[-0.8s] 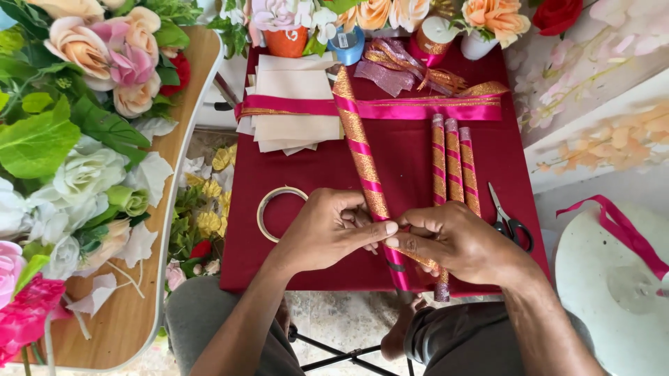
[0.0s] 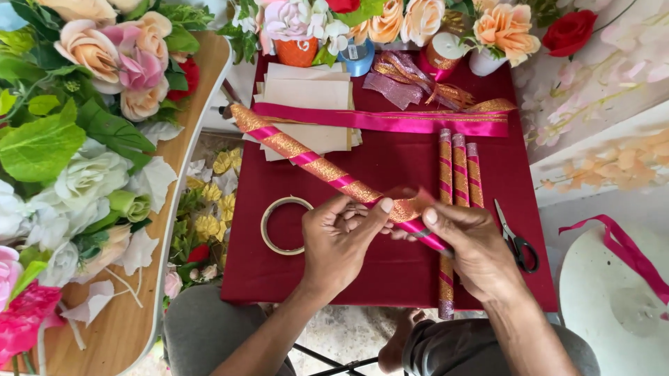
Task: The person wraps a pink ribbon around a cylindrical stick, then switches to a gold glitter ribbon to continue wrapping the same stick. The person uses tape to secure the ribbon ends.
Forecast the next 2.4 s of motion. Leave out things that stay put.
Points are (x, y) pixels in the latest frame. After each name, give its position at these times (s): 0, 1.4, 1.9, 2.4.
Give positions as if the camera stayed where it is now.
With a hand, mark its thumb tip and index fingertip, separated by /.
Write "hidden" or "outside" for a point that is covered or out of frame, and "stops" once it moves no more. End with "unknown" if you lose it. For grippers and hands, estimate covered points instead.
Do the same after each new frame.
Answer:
long stick wrapped in pink and gold: (341, 181) (358, 198) (353, 200) (360, 204)
gold glitter ribbon: (407, 207) (448, 207) (441, 201) (447, 205)
right hand: (421, 207)/(406, 203) (423, 215)/(420, 215) (419, 207)/(416, 221) (427, 222)/(424, 206)

